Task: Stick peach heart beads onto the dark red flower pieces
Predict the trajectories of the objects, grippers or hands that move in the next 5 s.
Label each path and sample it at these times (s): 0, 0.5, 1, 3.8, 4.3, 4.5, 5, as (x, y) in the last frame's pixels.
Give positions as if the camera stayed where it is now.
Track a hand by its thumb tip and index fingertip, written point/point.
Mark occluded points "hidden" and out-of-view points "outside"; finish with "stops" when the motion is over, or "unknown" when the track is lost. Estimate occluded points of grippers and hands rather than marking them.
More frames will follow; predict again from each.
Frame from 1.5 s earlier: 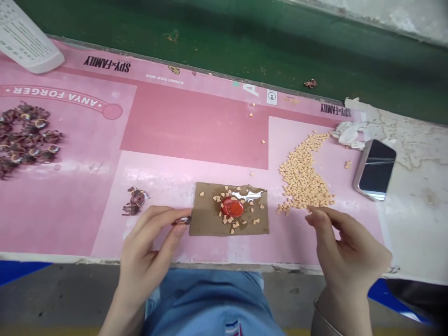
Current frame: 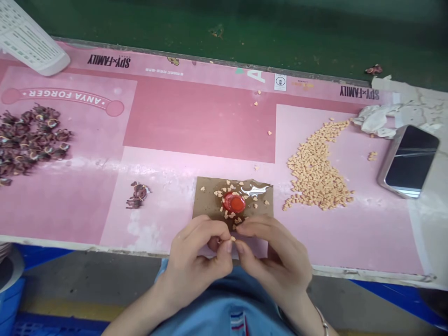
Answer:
white glue bottle with blue nozzle: (31, 40) (31, 40) (31, 40) (69, 45) (214, 139) (334, 215) (317, 212)
dark red flower piece: (216, 243) (203, 228) (197, 215) (197, 20) stops
peach heart bead: (233, 239) (248, 204) (245, 206) hidden hidden hidden hidden
left hand: (222, 233)/(224, 249) (207, 226)/(215, 223) (200, 220)/(195, 201) outside (204, 275)/(175, 180) (157, 209)/(166, 188) (146, 205)/(164, 190)
right hand: (240, 232)/(239, 238) (255, 204)/(248, 214) (251, 205)/(246, 212) unknown

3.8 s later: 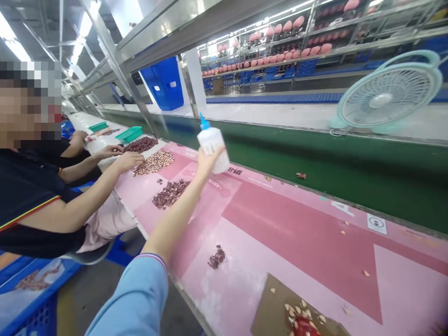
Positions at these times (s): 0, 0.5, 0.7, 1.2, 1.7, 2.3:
white glue bottle with blue nozzle: (213, 149) (274, 234) outside outside outside (328, 195)
pile of dark red flower pieces: (171, 193) (171, 193) (171, 193) (171, 193) (171, 193) (183, 191)
left hand: (224, 140)/(218, 139) outside/(279, 270) (230, 277)/(243, 263) (223, 267)/(240, 263) (224, 267)/(241, 263) (186, 201)/(185, 189)

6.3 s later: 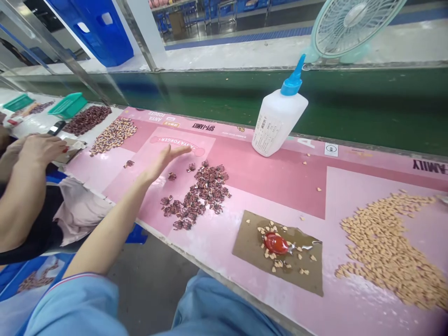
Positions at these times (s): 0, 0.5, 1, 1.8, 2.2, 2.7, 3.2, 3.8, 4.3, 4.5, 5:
pile of dark red flower pieces: (199, 194) (201, 198) (207, 192) (221, 193) stops
dark red flower piece: hidden hidden hidden hidden (253, 281) (246, 273) (237, 264) (238, 243) (246, 255) (246, 254) (255, 252)
peach heart bead: hidden hidden hidden (343, 268) (291, 296) (280, 293) (293, 263) (292, 248) (295, 248) (293, 248) (303, 257)
left hand: (174, 145)/(195, 151) (207, 171)/(215, 164) (196, 225)/(192, 188) unknown

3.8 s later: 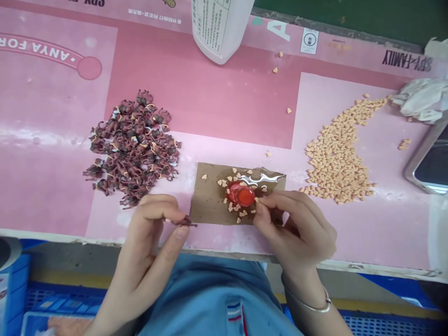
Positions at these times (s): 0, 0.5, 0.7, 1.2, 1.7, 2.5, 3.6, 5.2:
dark red flower piece: (185, 222) (198, 235) (198, 235) (211, 231) (222, 248) (225, 242) (308, 22) hidden
peach heart bead: (256, 199) (259, 197) (257, 198) (269, 207) (263, 237) (234, 239) hidden hidden
left hand: (177, 223)/(181, 219) (197, 239)/(197, 230) (197, 235)/(198, 225) (213, 234)/(220, 210) (230, 254)/(232, 252) (224, 232)/(222, 252) (133, 211)/(133, 198) (263, 266)/(262, 261)
right hand: (262, 196)/(259, 207) (260, 198)/(260, 205) (260, 197)/(258, 206) (270, 206)/(271, 215) (266, 227)/(265, 245) (243, 253)/(225, 249) (311, 15)/(305, 7) (264, 280)/(275, 298)

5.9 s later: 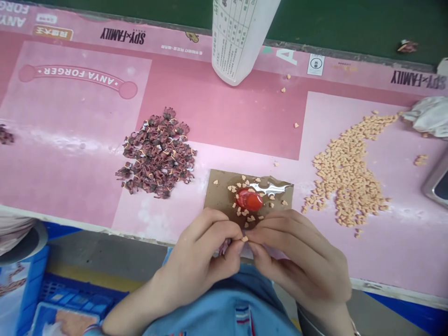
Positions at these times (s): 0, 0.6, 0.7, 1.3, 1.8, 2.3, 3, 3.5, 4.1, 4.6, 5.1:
dark red flower piece: (224, 246) (222, 246) (223, 246) (224, 225) (224, 224) (234, 239) (235, 265) (240, 268) (243, 242) (377, 39) (444, 12)
peach heart bead: (245, 239) (242, 239) (242, 239) (267, 202) (264, 204) (272, 227) (243, 260) (237, 256) hidden hidden hidden
left hand: (230, 231)/(242, 245) (231, 231)/(240, 244) (229, 230)/(240, 242) (227, 226)/(232, 220) (219, 226)/(233, 217) (238, 243)/(242, 228) (248, 271)/(235, 240) (247, 265)/(207, 244) (241, 243)/(243, 241) (171, 202)/(176, 187) (164, 204)/(159, 195)
right hand: (253, 231)/(243, 246) (248, 229)/(241, 245) (249, 231)/(242, 245) (269, 202)/(266, 210) (267, 203)/(263, 212) (272, 222)/(267, 234) (238, 246)/(244, 261) (247, 256)/(232, 252) (251, 245)/(249, 243) (353, 63)/(354, 56) (385, 60)/(379, 60)

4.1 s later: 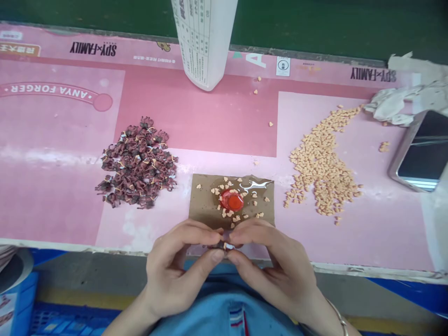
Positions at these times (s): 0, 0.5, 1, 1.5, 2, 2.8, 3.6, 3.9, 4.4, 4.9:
dark red flower piece: (224, 245) (326, 43) (372, 20) (372, 20) (372, 20) (372, 20) hidden hidden hidden hidden
dark red flower piece: hidden hidden (140, 203) (147, 212) (154, 223) (188, 221) (191, 224) (201, 268) (199, 288) (209, 272)
peach heart bead: hidden hidden hidden hidden (302, 197) (245, 204) (252, 215) (238, 252) (208, 290) (214, 268)
left hand: (223, 246)/(223, 244) (158, 211)/(160, 196) (150, 214)/(144, 206) unknown
right hand: (232, 246)/(226, 246) (317, 63)/(316, 57) (341, 60)/(337, 59) (316, 213)/(314, 211) (306, 198)/(303, 203) (252, 202)/(248, 209) (255, 209)/(250, 223) (242, 239)/(238, 256) (218, 264)/(212, 288) (219, 272)/(204, 263)

